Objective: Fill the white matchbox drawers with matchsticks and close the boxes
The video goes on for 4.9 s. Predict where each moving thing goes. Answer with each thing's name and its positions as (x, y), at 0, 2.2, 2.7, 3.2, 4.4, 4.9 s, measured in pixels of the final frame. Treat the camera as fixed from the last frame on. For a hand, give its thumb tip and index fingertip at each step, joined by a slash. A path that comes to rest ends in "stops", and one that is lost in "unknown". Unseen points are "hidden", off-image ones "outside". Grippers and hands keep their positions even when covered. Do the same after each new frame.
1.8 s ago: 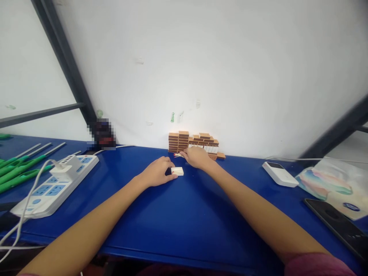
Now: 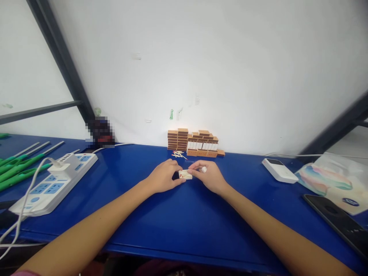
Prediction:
white matchbox drawer: (185, 175) (183, 178) (184, 179) (183, 178) (174, 169) (175, 170)
left hand: (185, 181)/(184, 174) (183, 184)/(181, 178) (183, 184)/(182, 177) (183, 184)/(181, 177) (173, 175)/(170, 167) (174, 176)/(170, 170)

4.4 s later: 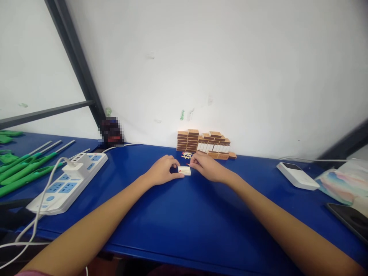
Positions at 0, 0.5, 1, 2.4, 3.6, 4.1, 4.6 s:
white matchbox drawer: (185, 171) (186, 172) (190, 178) (188, 179) (185, 178) (187, 177) (188, 178)
matchstick: hidden hidden (185, 156) (192, 171) hidden hidden hidden
left hand: (184, 177)/(181, 169) (185, 178)/(181, 171) (189, 184)/(184, 177) stops
right hand: (191, 164)/(192, 167) (191, 162)/(192, 164) (187, 157)/(188, 158) (196, 170)/(197, 171) (187, 179)/(189, 182) (191, 175)/(191, 178) (194, 174)/(192, 178)

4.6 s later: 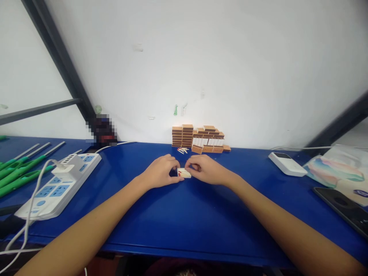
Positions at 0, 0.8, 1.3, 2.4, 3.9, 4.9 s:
white matchbox drawer: (184, 173) (184, 174) (184, 174) (181, 163) (192, 169) (191, 170)
left hand: (183, 178)/(178, 172) (182, 180)/(180, 173) (182, 180)/(179, 172) (180, 168)/(176, 164) (190, 175)/(187, 170) (189, 176)/(186, 170)
right hand: (189, 169)/(188, 173) (194, 160)/(194, 161) (188, 170)/(189, 173) (187, 151)/(187, 153) (199, 166)/(198, 167) (193, 158)/(195, 162)

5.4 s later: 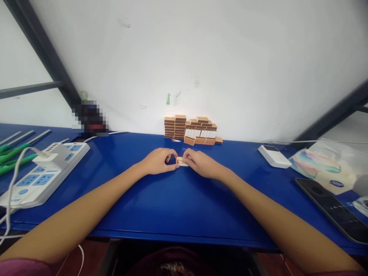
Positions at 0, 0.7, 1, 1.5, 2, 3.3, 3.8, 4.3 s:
right hand: (184, 160)/(185, 161) (182, 161)/(183, 163) (183, 160)/(183, 163) (183, 160)/(182, 161) (182, 161)/(183, 162) (184, 160)/(186, 162) (191, 151)/(192, 151) (177, 144)/(178, 140)

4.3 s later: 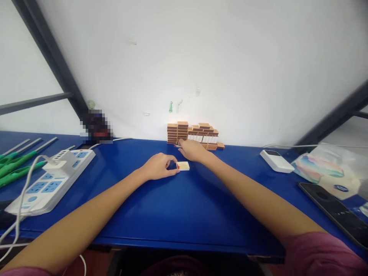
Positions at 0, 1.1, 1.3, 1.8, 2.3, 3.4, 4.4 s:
small bunch of matchsticks: (178, 146) (178, 155) (178, 154) (179, 154) hidden hidden hidden
right hand: (180, 149)/(181, 145) (183, 160)/(183, 158) (182, 154)/(183, 154) (182, 155)/(184, 157) (200, 155)/(199, 157) (209, 152)/(209, 155) (224, 143)/(230, 147)

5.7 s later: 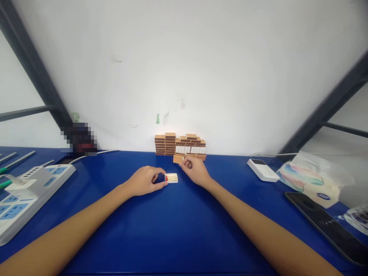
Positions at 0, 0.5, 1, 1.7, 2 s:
orange matchbox sleeve: (179, 159) (179, 164) (172, 173) (164, 164) (164, 167)
left hand: (167, 183)/(167, 177) (168, 182)/(166, 164) (168, 177)/(169, 166) (163, 171)/(161, 162) (162, 173)/(162, 165)
right hand: (179, 164)/(183, 167) (182, 171)/(187, 173) (177, 179)/(182, 181) (177, 190)/(175, 172) (177, 185)/(176, 177)

